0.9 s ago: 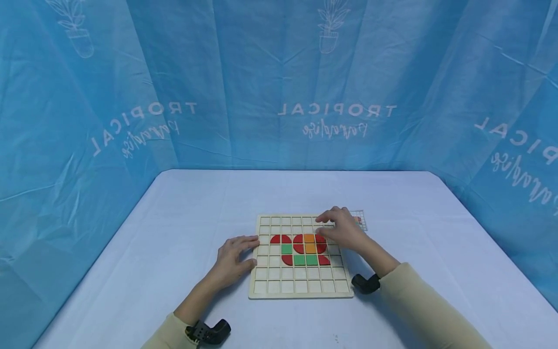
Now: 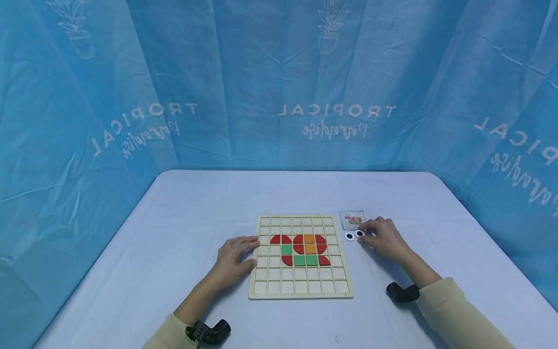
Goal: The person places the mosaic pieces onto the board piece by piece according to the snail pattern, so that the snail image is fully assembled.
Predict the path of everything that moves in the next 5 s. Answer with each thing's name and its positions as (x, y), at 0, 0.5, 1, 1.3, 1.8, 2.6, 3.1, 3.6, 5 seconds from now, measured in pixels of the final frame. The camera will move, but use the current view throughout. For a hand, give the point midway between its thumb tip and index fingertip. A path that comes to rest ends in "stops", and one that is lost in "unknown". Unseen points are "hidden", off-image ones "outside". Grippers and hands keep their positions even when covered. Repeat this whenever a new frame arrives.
round black-and-white eye piece: (359, 234) (360, 234) (347, 229) (319, 225) (287, 224) (286, 228) stops
right hand: (352, 233) (353, 233) (339, 230) (312, 227) (280, 225) (279, 229) (280, 227) (315, 222) (343, 237)

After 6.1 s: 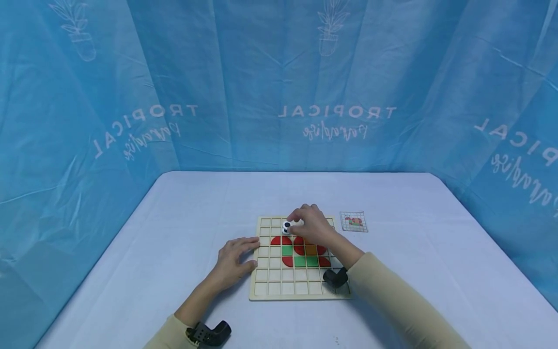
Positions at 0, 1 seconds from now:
round black-and-white eye piece: (287, 225) (276, 229)
right hand: (282, 226) (271, 229)

